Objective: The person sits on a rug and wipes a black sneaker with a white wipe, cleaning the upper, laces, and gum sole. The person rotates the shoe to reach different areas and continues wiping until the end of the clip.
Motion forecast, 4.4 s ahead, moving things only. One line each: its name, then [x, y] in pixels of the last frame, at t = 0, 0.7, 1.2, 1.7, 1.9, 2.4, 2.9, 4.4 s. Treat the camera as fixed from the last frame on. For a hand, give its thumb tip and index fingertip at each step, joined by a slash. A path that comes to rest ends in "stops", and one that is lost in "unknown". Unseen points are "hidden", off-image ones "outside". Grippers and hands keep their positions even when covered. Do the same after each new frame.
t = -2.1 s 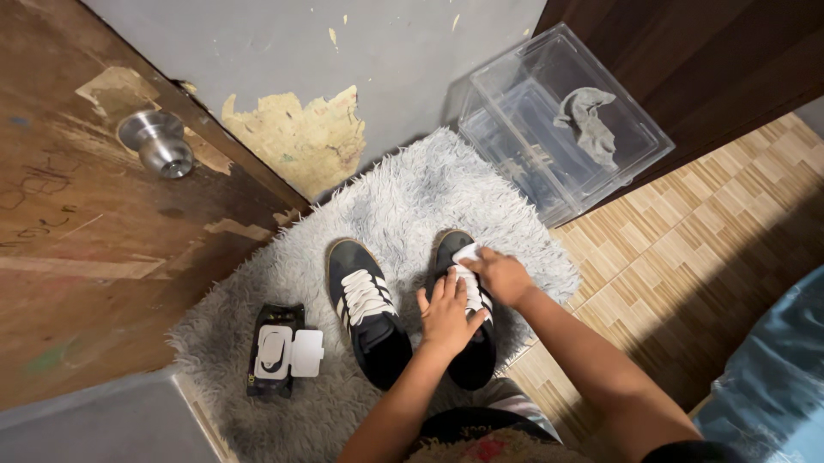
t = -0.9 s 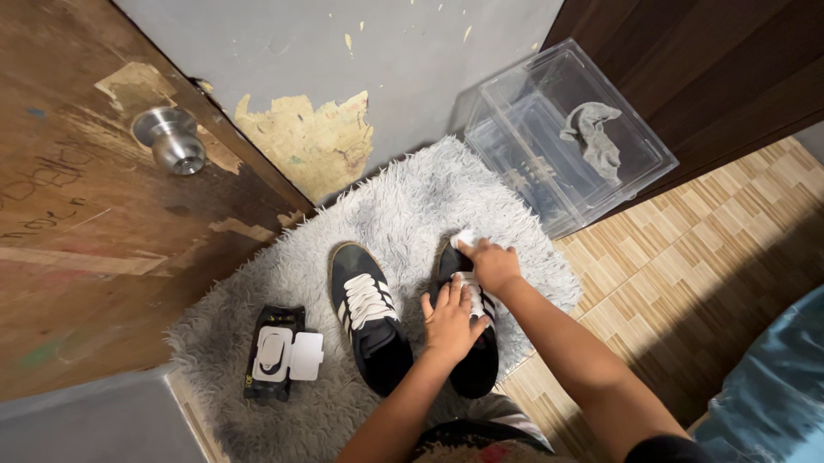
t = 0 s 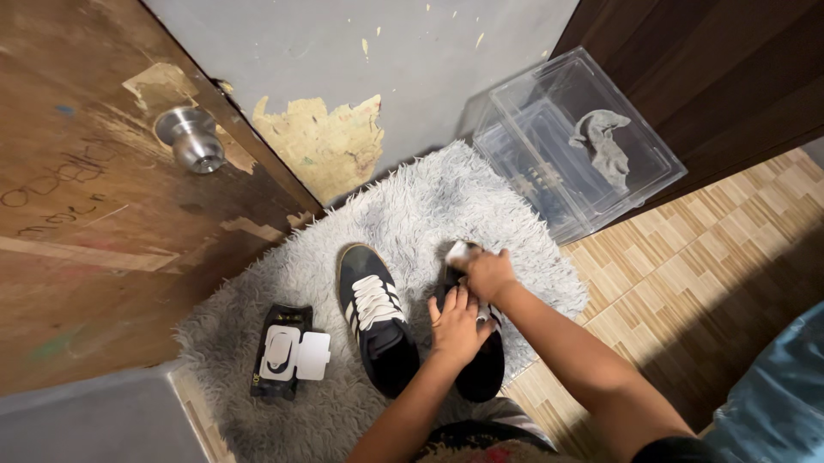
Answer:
black sneaker with white stripes: [474, 324] [475, 320] [478, 320] [478, 321] [479, 322] [479, 322] [479, 317] [496, 303]
white wipe: [458, 253] [488, 267] [491, 257] [469, 241] [482, 239] [475, 270] [515, 289] [527, 271]
left hand: [495, 321]/[473, 290] [496, 324]/[475, 291] [496, 324]/[476, 291] [496, 326]/[476, 293] [496, 326]/[476, 293] [496, 325]/[475, 293] [469, 330]/[454, 324] [505, 340]/[511, 326]
right hand: [466, 279]/[451, 260] [503, 294]/[485, 276] [498, 279]/[488, 264] [486, 282]/[471, 251] [491, 268]/[477, 246] [487, 286]/[476, 275] [522, 287]/[517, 282] [526, 272]/[526, 267]

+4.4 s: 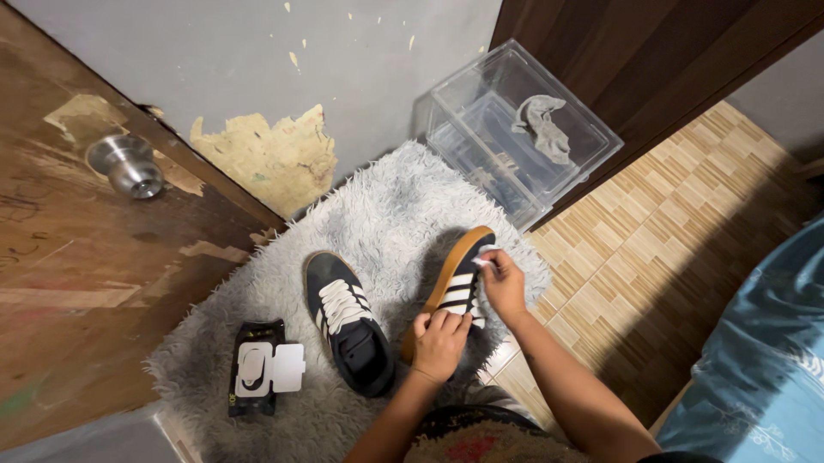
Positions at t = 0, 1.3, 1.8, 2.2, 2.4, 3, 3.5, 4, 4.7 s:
black sneaker with white stripes: [453, 296] [441, 325] [440, 329] [436, 317] [443, 316] [451, 312] [452, 316] [439, 308] [441, 305]
white wipe: [483, 261] [463, 258] [461, 286] [478, 263] [475, 259] [426, 330] [444, 306] [436, 305] [443, 313]
left hand: [466, 330]/[470, 316] [441, 366]/[403, 340] [429, 366]/[385, 331] [423, 340]/[374, 314] [442, 347]/[388, 325] [438, 378]/[389, 346] [441, 363]/[406, 333] [427, 346]/[396, 322] [421, 339]/[396, 315]
right hand: [481, 262]/[481, 258] [471, 277]/[464, 274] [471, 292]/[454, 284] [488, 277]/[478, 269] [486, 285]/[474, 271] [451, 347]/[434, 344] [461, 318]/[447, 316] [455, 321]/[440, 318] [464, 323]/[448, 321]

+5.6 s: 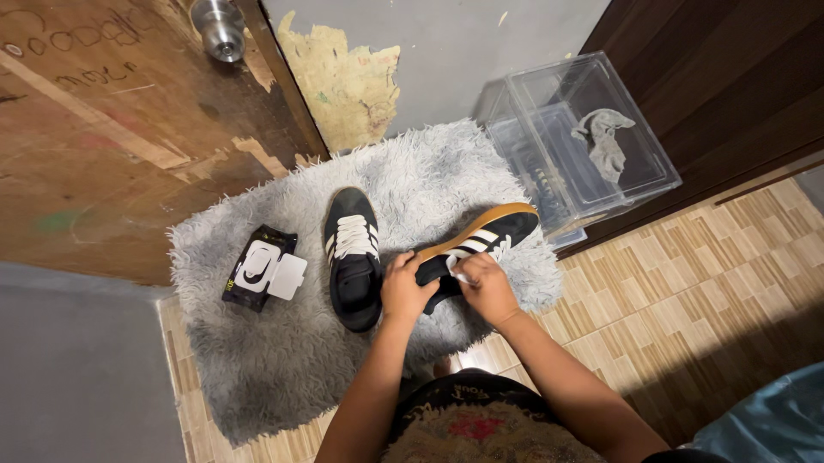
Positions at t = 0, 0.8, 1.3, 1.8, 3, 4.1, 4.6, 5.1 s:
black sneaker with white stripes: [466, 257] [463, 257] [461, 257] [470, 240] [482, 238] [474, 266] stops
white wipe: [456, 268] [447, 271] [463, 279] [464, 252] [468, 247] [428, 269] [481, 242] [492, 239]
left hand: [436, 280]/[420, 255] [433, 284]/[415, 256] [436, 296]/[390, 252] [459, 259]/[431, 202] [470, 252]/[440, 201] [443, 309]/[410, 260] [457, 309]/[448, 254] [447, 292]/[452, 246]
right hand: [464, 281]/[458, 271] [451, 281]/[446, 274] [463, 283]/[458, 273] [466, 265]/[464, 251] [467, 252]/[467, 233] [441, 285]/[436, 273] [495, 263]/[483, 245] [502, 253]/[496, 244]

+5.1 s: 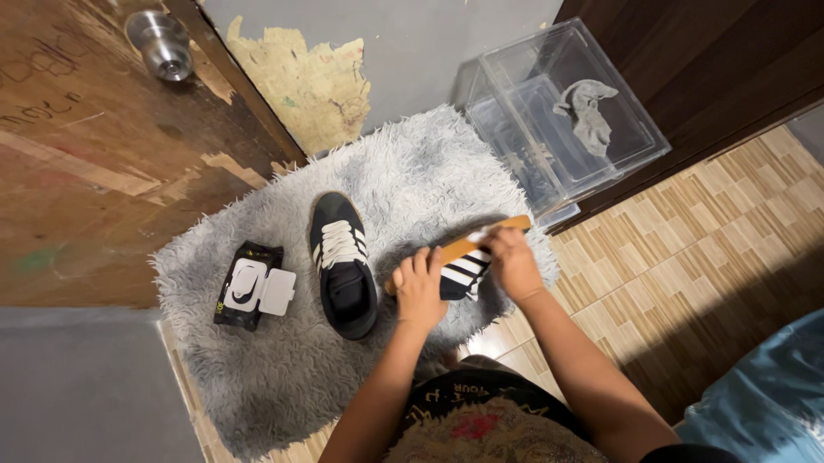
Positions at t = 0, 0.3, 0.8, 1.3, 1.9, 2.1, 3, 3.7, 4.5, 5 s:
black sneaker with white stripes: [457, 268] [452, 268] [439, 286] stops
white wipe: [478, 237] [478, 228] [463, 238] [492, 217] [483, 220] [493, 215] [505, 226] [488, 228] [499, 228] [499, 232]
left hand: [439, 296]/[437, 248] [431, 307]/[419, 253] [476, 298]/[465, 252] [474, 294]/[472, 256] [471, 295]/[470, 257] [472, 294]/[472, 257] [472, 296]/[469, 254] [471, 293]/[464, 248] stops
right hand: [490, 250]/[483, 242] [492, 246]/[482, 235] [478, 259]/[467, 244] [503, 230]/[497, 224] [499, 232]/[493, 225] [504, 225]/[497, 217] [503, 227]/[504, 220] [490, 248]/[484, 236] [498, 243]/[495, 229] [499, 237]/[501, 225]

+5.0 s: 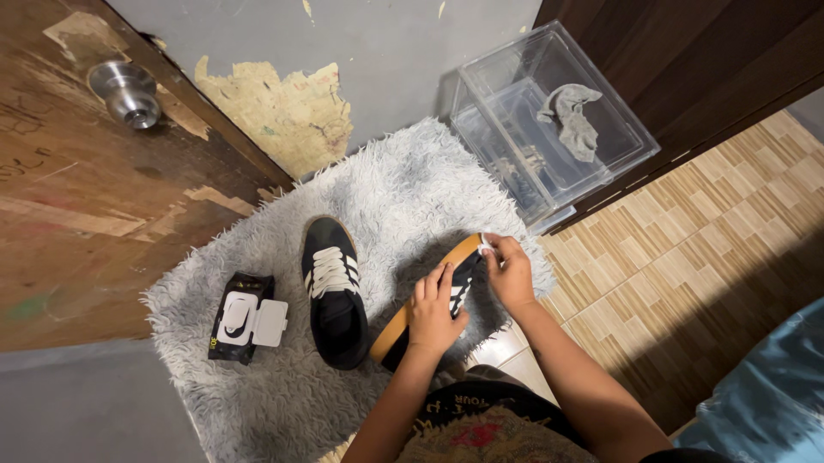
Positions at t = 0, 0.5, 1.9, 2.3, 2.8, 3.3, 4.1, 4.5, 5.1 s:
white wipe: [485, 246] [489, 241] [462, 251] hidden hidden hidden [466, 241] [468, 244] [480, 241]
right hand: [485, 250]/[487, 238] [484, 241]/[487, 238] [465, 253]/[465, 254] [453, 259]/[456, 256] [454, 259]/[455, 257] [451, 261]/[452, 258] [464, 240]/[467, 238] [467, 243]/[467, 243] [476, 239]/[477, 239]

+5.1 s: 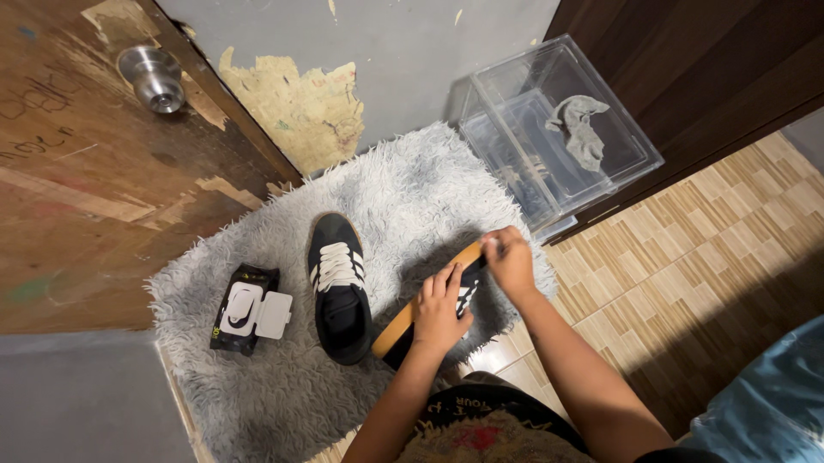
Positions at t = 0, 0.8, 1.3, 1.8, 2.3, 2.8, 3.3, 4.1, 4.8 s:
black sneaker with white stripes: [431, 302] [431, 301] [433, 300] [435, 292] [422, 286] [434, 292] [428, 295] [429, 291] [430, 288]
white wipe: [491, 242] [494, 242] [497, 238] [495, 261] [479, 252] [484, 244] [451, 235] [459, 221] [482, 234]
left hand: [467, 310]/[458, 264] [467, 308]/[458, 262] [468, 307]/[459, 261] [465, 299]/[452, 249] [430, 271]/[408, 236] [438, 276]/[431, 245] [458, 302]/[442, 253] [456, 300]/[442, 254] [458, 290]/[444, 252]
right hand: [487, 240]/[487, 239] [488, 240]/[489, 239] [489, 234]/[492, 234] [495, 244]/[489, 244] [478, 245]/[477, 238] [480, 244]/[483, 238] [466, 245]/[456, 240] [472, 233]/[464, 230] [488, 236]/[485, 229]

